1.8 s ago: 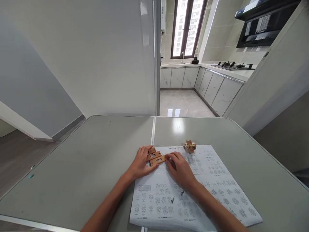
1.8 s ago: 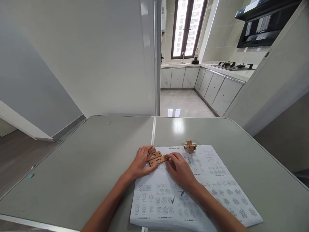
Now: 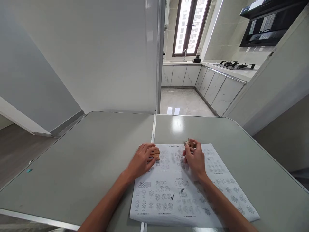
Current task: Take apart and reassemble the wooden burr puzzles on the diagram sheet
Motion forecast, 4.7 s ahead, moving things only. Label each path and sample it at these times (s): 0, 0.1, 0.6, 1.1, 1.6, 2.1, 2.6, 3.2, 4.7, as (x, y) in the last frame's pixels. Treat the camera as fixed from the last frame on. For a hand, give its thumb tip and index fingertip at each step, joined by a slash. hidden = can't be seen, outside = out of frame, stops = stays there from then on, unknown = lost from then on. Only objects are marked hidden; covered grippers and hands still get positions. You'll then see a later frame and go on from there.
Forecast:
light wooden burr puzzle: (191, 146) (193, 144) (188, 144) (165, 158) (161, 155) (162, 159) (162, 160) (162, 156) (159, 156)
brown slotted wooden slat with hole: (155, 157) (155, 158) (152, 155) (148, 152) stops
left hand: (156, 158)/(159, 150) (156, 158)/(160, 150) (156, 157)/(160, 153) (162, 164)/(169, 157) (164, 166)/(162, 148) (169, 171)/(165, 151) (168, 173)/(163, 153) (165, 168)/(164, 148) (168, 167)/(163, 149)
right hand: (186, 144)/(188, 141) (187, 143)/(191, 143) (187, 142)/(188, 144) (164, 172)/(163, 171) (170, 159)/(169, 155) (168, 159)/(168, 160) (169, 159)/(167, 161) (166, 159)/(164, 165) (165, 164)/(165, 154)

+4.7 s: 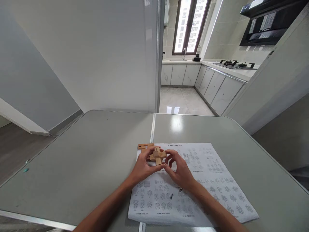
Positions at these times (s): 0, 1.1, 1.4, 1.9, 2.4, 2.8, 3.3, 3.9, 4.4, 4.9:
light wooden burr puzzle: (158, 155) (157, 154) (160, 158) (161, 158) (161, 155) (162, 159) stops
left hand: (167, 167)/(162, 149) (157, 156)/(162, 153) (161, 167)/(167, 156) (162, 167)/(166, 154) (160, 156)/(164, 149) (168, 169)/(165, 151) (165, 164)/(165, 156) (166, 167)/(165, 154) (169, 173)/(165, 152) (169, 170)/(163, 151)
right hand: (164, 164)/(164, 154) (165, 161)/(163, 159) (164, 164)/(162, 172) (164, 163)/(164, 171) (164, 163)/(165, 164) (166, 159)/(166, 160) (167, 161)/(165, 160) (167, 162)/(165, 161) (167, 157)/(165, 163) (169, 160)/(164, 161)

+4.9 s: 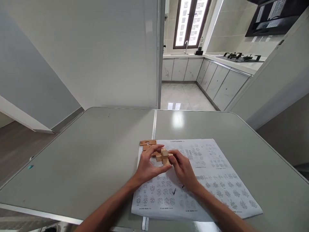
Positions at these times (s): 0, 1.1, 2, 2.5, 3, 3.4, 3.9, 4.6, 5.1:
light wooden burr puzzle: (162, 156) (164, 156) (159, 151) (158, 150) (165, 155) (168, 157) (168, 163) (167, 166) (162, 168)
left hand: (171, 166)/(164, 147) (161, 152)/(168, 148) (165, 158)/(156, 140) (155, 143)/(149, 136) (164, 164)/(163, 143) (168, 168)/(166, 146) (169, 176)/(168, 152) (172, 180)/(169, 157) (152, 145)/(151, 147)
right hand: (170, 156)/(166, 157) (165, 165)/(166, 151) (166, 157)/(167, 144) (170, 152)/(167, 151) (175, 148)/(172, 153) (173, 149)/(169, 150) (170, 151)/(170, 157) (170, 153)/(168, 157) (161, 177)/(163, 161)

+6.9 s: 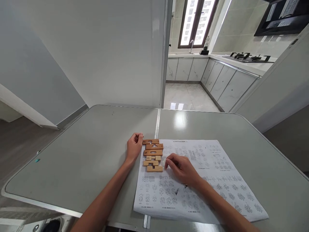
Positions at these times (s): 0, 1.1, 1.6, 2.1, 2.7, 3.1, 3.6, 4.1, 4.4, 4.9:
brown slotted wooden slat with hole: (153, 153) (153, 153) (157, 152) (156, 148) (157, 146) (157, 144) (154, 144) (155, 142) (154, 141) (152, 139)
brown notched wooden slat: (154, 147) (154, 147) (154, 146) (154, 143) (155, 141) (155, 140) (155, 140) (155, 139) (154, 138) (152, 137)
left hand: (142, 133)/(143, 139) (147, 136)/(146, 139) (155, 153)/(153, 140) (156, 151)/(152, 137) (156, 150)/(152, 137) (155, 145)/(153, 137) (154, 143)/(150, 137) (152, 143)/(152, 139) (155, 145)/(151, 141) (152, 142)/(148, 141)

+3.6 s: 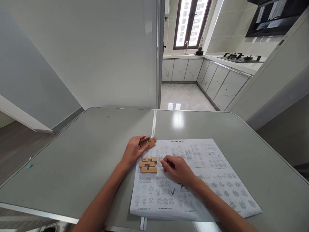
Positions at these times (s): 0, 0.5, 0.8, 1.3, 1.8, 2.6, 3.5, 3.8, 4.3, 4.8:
brown slotted wooden slat with hole: (149, 146) (149, 144) (149, 142) (147, 141) (155, 150) (152, 145) (166, 161) (165, 160) (164, 153) (171, 136)
brown notched wooden slat: (151, 141) (150, 141) (150, 140) (148, 138) (163, 151) (167, 145) (170, 146) (165, 151) (171, 148) (180, 140)
brown C-notched wooden slat: (144, 140) (146, 141) (145, 141) (144, 142) (150, 150) (146, 145) (147, 143) (149, 140) (155, 139) (161, 143)
left hand: (150, 145)/(147, 138) (149, 145)/(149, 141) (152, 146)/(148, 143) (149, 143)/(145, 143) (159, 154)/(153, 157) (154, 141)/(156, 144) (148, 136)/(155, 135) (152, 139)/(156, 140) (155, 141)/(159, 146) (158, 146)/(162, 151)
right hand: (162, 161)/(165, 170) (162, 161)/(165, 170) (162, 161)/(164, 169) (162, 162)/(165, 170) (168, 154)/(164, 151) (173, 150)/(170, 149) (173, 151)/(171, 154) (172, 149)/(170, 154) (177, 146)/(173, 150) (186, 141)/(181, 141)

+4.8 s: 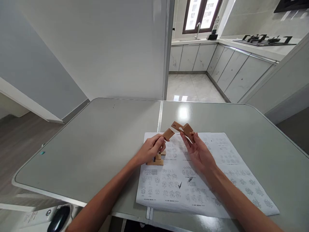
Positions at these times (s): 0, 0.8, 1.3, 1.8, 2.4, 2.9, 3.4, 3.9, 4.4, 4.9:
brown slotted wooden slat with hole: (179, 128) (179, 131) (177, 132) (179, 136) (179, 140) (181, 143) (182, 142) (182, 140) (181, 141) (183, 138)
brown notched wooden slat: (189, 132) (182, 138) (175, 144) (175, 148) (192, 144) (192, 140) (194, 147) (184, 157) (181, 157) (178, 157)
brown C-notched wooden slat: (167, 135) (169, 140) (167, 137) (167, 138) (172, 145) (175, 147) (176, 147) (176, 147) (177, 146) (179, 147)
left hand: (164, 138)/(168, 144) (166, 141)/(169, 150) (165, 139)/(163, 149) (166, 139)/(167, 148) (168, 144)/(169, 155) (171, 146)/(172, 156) (174, 146)/(169, 155) (175, 147)/(171, 157) (175, 147)/(172, 156) (177, 148)/(177, 156)
right hand: (196, 133)/(189, 134) (189, 138)/(184, 139) (183, 141)/(179, 143) (183, 142)/(179, 147) (191, 141)/(188, 147) (192, 138)/(188, 146) (190, 139)/(187, 143) (186, 140)/(179, 133) (190, 138)/(175, 135) (196, 137)/(177, 132)

